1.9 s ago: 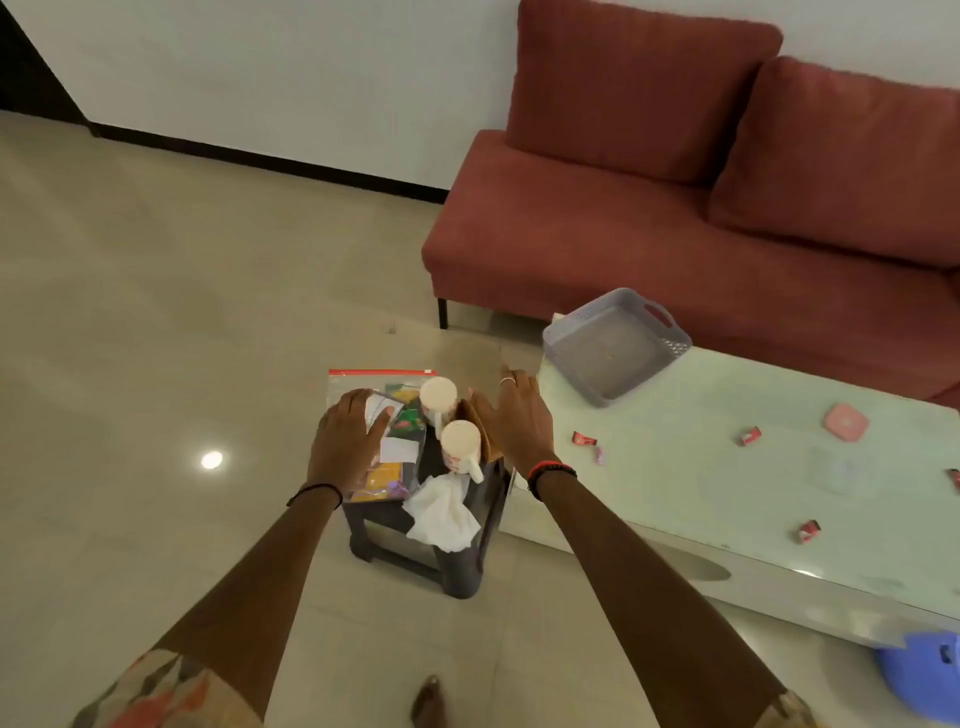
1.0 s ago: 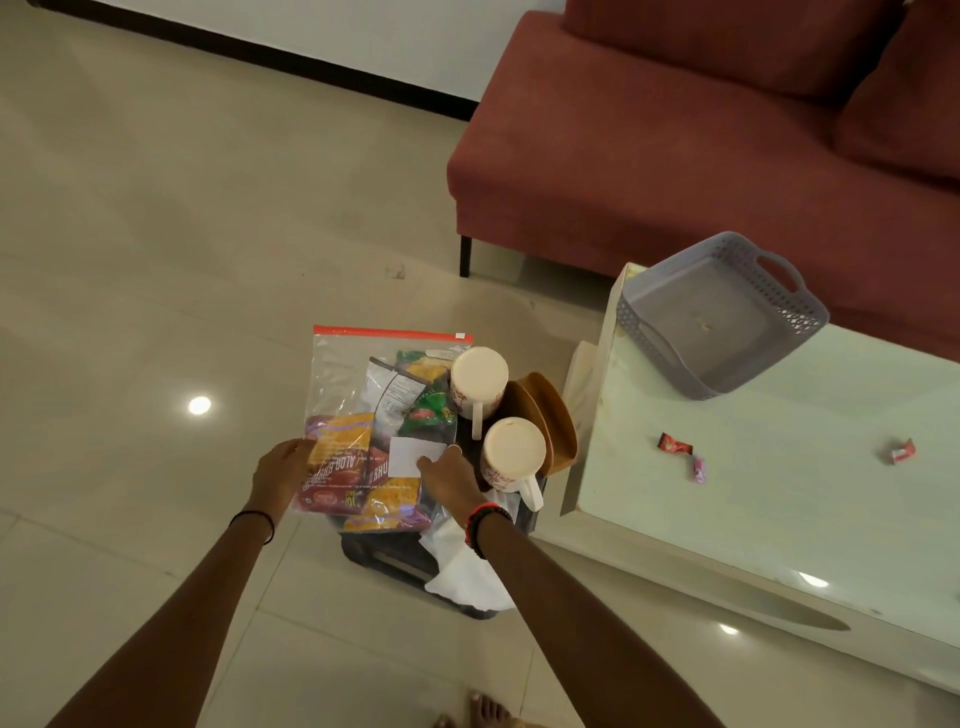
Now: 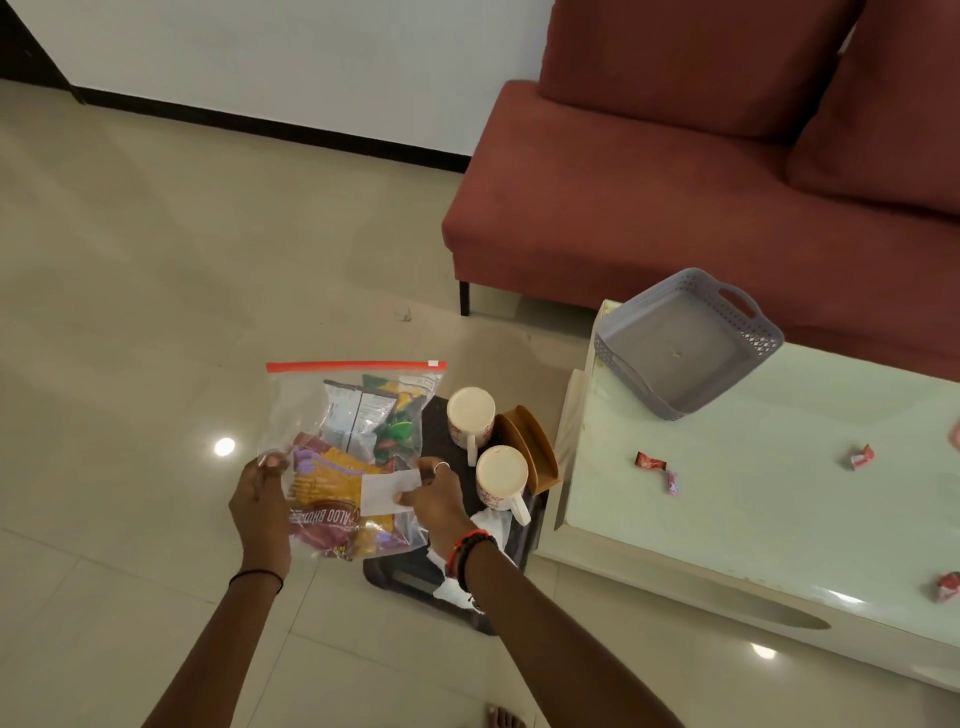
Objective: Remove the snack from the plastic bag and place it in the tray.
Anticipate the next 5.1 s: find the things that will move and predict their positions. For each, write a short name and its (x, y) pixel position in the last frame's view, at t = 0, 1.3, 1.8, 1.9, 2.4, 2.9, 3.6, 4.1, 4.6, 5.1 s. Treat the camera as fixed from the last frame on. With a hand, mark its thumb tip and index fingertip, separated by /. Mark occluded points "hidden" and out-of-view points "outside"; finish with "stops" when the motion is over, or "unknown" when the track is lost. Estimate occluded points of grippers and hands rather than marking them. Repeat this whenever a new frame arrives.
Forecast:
clear zip bag with red seal: (351, 453) outside outside outside outside outside outside outside outside outside
green and yellow snack packet: (394, 417) outside outside outside outside outside outside outside outside outside
black and white snack packet: (355, 417) outside outside outside outside outside outside outside outside outside
orange and red snack packet: (326, 495) (953, 478) hidden hidden hidden hidden hidden hidden hidden hidden
left hand: (279, 460)/(289, 451) (888, 421)/(889, 415) outside outside outside outside outside outside outside outside
right hand: (401, 496)/(416, 466) outside outside outside outside outside outside outside outside outside

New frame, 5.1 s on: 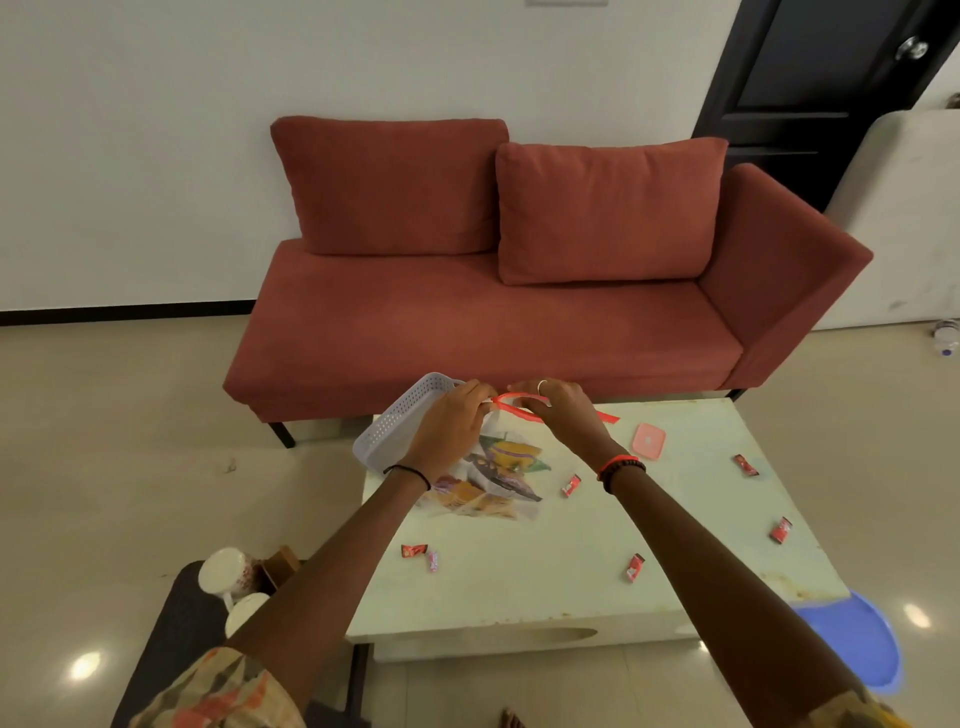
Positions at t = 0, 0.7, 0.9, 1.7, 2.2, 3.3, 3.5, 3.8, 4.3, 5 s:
clear zip bag with red seal: (502, 458) (524, 453) (529, 456) (524, 487) (492, 488) (345, 427) (331, 412) (310, 406) (308, 436) (315, 447)
green and yellow snack packet: (513, 453) (542, 462) (540, 465) (534, 503) hidden (369, 390) (384, 363) (409, 388) (382, 441) (366, 447)
black and white snack packet: (502, 477) (513, 454) (519, 457) (519, 502) hidden (346, 420) (337, 415) (318, 410) (316, 440) (323, 450)
orange and red snack packet: hidden hidden hidden hidden hidden (335, 438) (317, 402) (297, 394) (296, 430) (303, 442)
left hand: (486, 401)/(492, 396) (468, 384)/(459, 371) (487, 396)/(464, 420) (498, 423)/(494, 440) (467, 429)/(464, 443) (329, 374)/(321, 386) (302, 369)/(297, 380) (279, 367)/(274, 382) (274, 407)/(272, 420) (285, 422)/(282, 433)
right hand: (522, 397)/(518, 397) (540, 390)/(532, 394) (548, 392)/(537, 394) (547, 428)/(548, 417) (486, 487)/(484, 492) (394, 370)/(390, 368) (412, 350)/(411, 345) (425, 378)/(424, 378) (391, 438)/(390, 440) (367, 452)/(374, 447)

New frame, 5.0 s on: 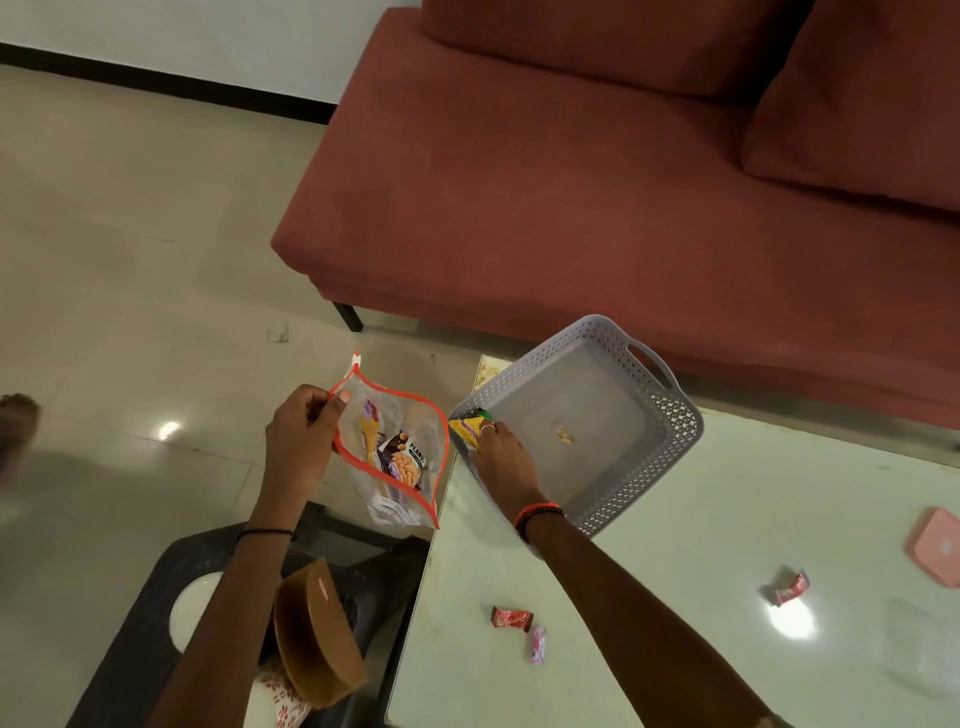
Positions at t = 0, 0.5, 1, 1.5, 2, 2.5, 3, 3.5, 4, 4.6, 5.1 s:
clear zip bag with red seal: (390, 447) (402, 456) (414, 491) (434, 509) (440, 511) (420, 499) (408, 489) (401, 493) (398, 501) (422, 565) (489, 616)
green and yellow snack packet: (470, 429) (475, 442) (483, 450) stops
black and white snack packet: (402, 458) (414, 466) (429, 500) (433, 494) (436, 487) (417, 483) (524, 404) (536, 484) (507, 493) (528, 506) (528, 506)
orange and red snack packet: (369, 432) (381, 436) (393, 461) (413, 473) (417, 483) (399, 484) (380, 484) (387, 488) (382, 495) hidden hidden
left hand: (342, 390)/(335, 403) (354, 394)/(345, 407) (368, 419)/(363, 436) (388, 434)/(379, 447) (395, 435)/(388, 450) (381, 446)/(374, 460) (343, 436)/(336, 452) (336, 430)/(330, 442) (337, 437)/(331, 450) (362, 483)/(357, 500) (421, 526)/(410, 543)
right hand: (471, 445)/(481, 436) (495, 431)/(493, 443) (427, 447)/(423, 454) (423, 499)/(419, 486) (435, 500)/(434, 487) (444, 500)/(435, 470) (573, 408)/(560, 374) (552, 484)/(552, 479) (506, 521)/(529, 487) (401, 511)/(400, 549) (428, 505)/(435, 510)

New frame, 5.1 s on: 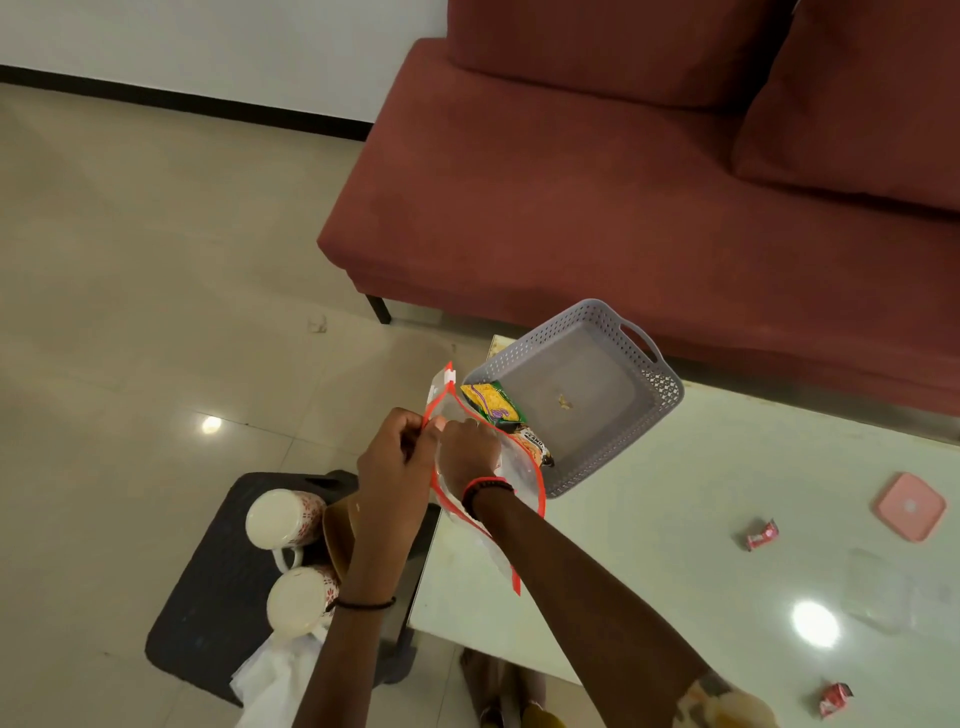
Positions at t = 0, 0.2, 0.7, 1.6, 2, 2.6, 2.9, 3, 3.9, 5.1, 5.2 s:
clear zip bag with red seal: (483, 480) (480, 478) (441, 461) (413, 422) (400, 400) (410, 400) (419, 404) (427, 406) (499, 462) (467, 437) (468, 434)
orange and red snack packet: hidden hidden (433, 437) (535, 351) (521, 375) (491, 384) (507, 395) stops
orange and red snack packet: hidden hidden hidden (412, 430) (414, 413) (416, 410) (428, 415) (432, 418) (476, 449) (579, 335) (602, 347)
left hand: (437, 418)/(429, 430) (432, 418)/(425, 429) (397, 390)/(395, 404) (361, 364)/(358, 379) (347, 351)/(342, 364) (362, 347)/(359, 359) (375, 351)/(371, 363) (383, 355)/(378, 368) (469, 409)/(460, 418) (394, 378)/(384, 395) (392, 376)/(381, 392)
right hand: (443, 431)/(450, 439) (444, 428)/(448, 435) (428, 422)/(444, 432) (538, 334)/(539, 346) (521, 355)/(523, 363) (488, 382)/(494, 381) (492, 331)/(496, 341) (464, 330)/(465, 342) (483, 442)/(483, 435) (622, 348)/(652, 343) (629, 357)/(660, 353)

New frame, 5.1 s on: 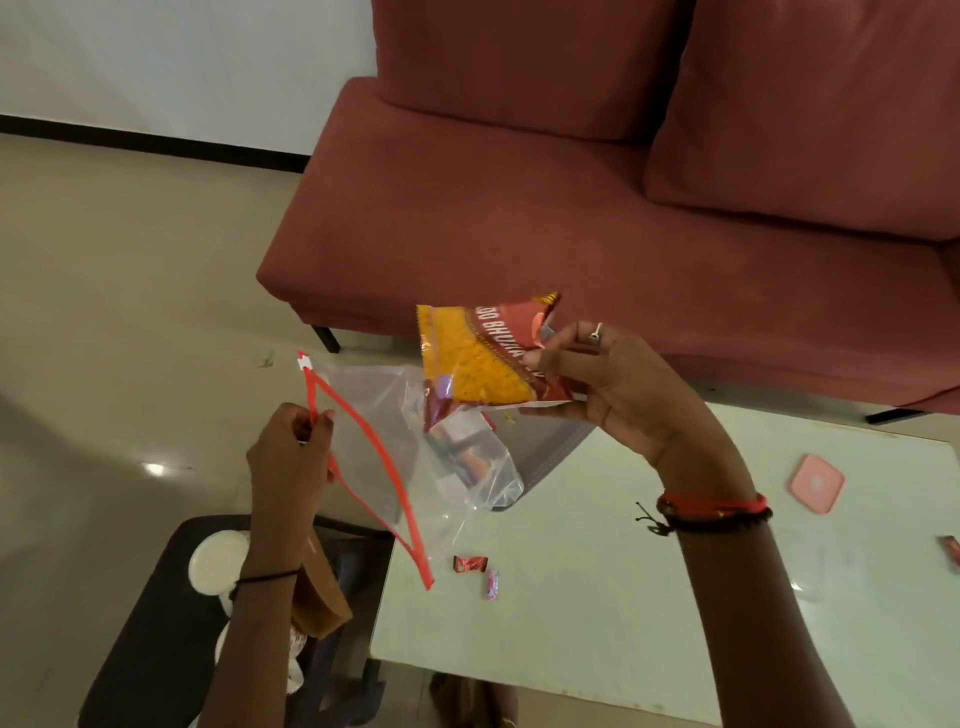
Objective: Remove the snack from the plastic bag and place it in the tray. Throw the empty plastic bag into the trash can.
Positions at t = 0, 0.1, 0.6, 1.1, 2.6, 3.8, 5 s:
clear zip bag with red seal: (405, 458) (406, 454) (354, 434) (341, 438) (586, 526) outside outside
orange and red snack packet: (492, 356) (520, 364) (515, 429) (484, 462) (494, 463) stops
left hand: (329, 408)/(321, 424) (327, 405)/(318, 422) (281, 382)/(278, 397) (280, 387)/(276, 400) (505, 513)/(476, 422) outside outside
right hand: (523, 365)/(546, 359) (540, 372)/(563, 367) (505, 427)/(519, 443) (502, 472)/(499, 453) (638, 531)/(608, 496) outside outside

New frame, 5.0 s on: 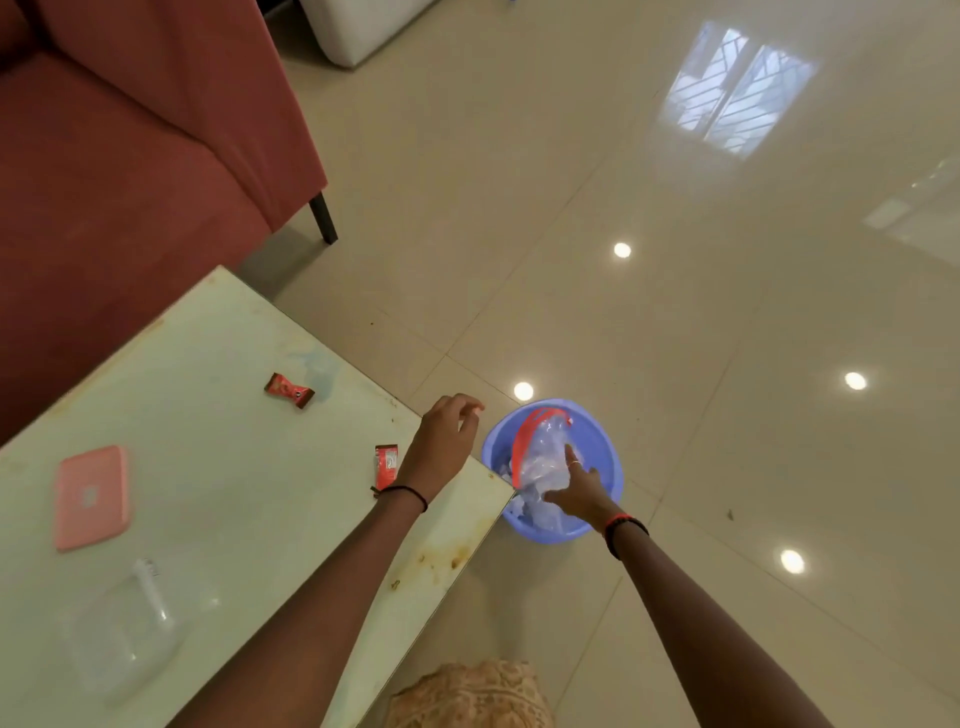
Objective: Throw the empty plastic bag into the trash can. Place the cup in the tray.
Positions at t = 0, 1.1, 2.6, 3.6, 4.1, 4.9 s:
left hand: (470, 409)/(478, 407) (347, 452)/(359, 445) unknown
right hand: (550, 490)/(566, 447) (583, 481)/(568, 481) unknown

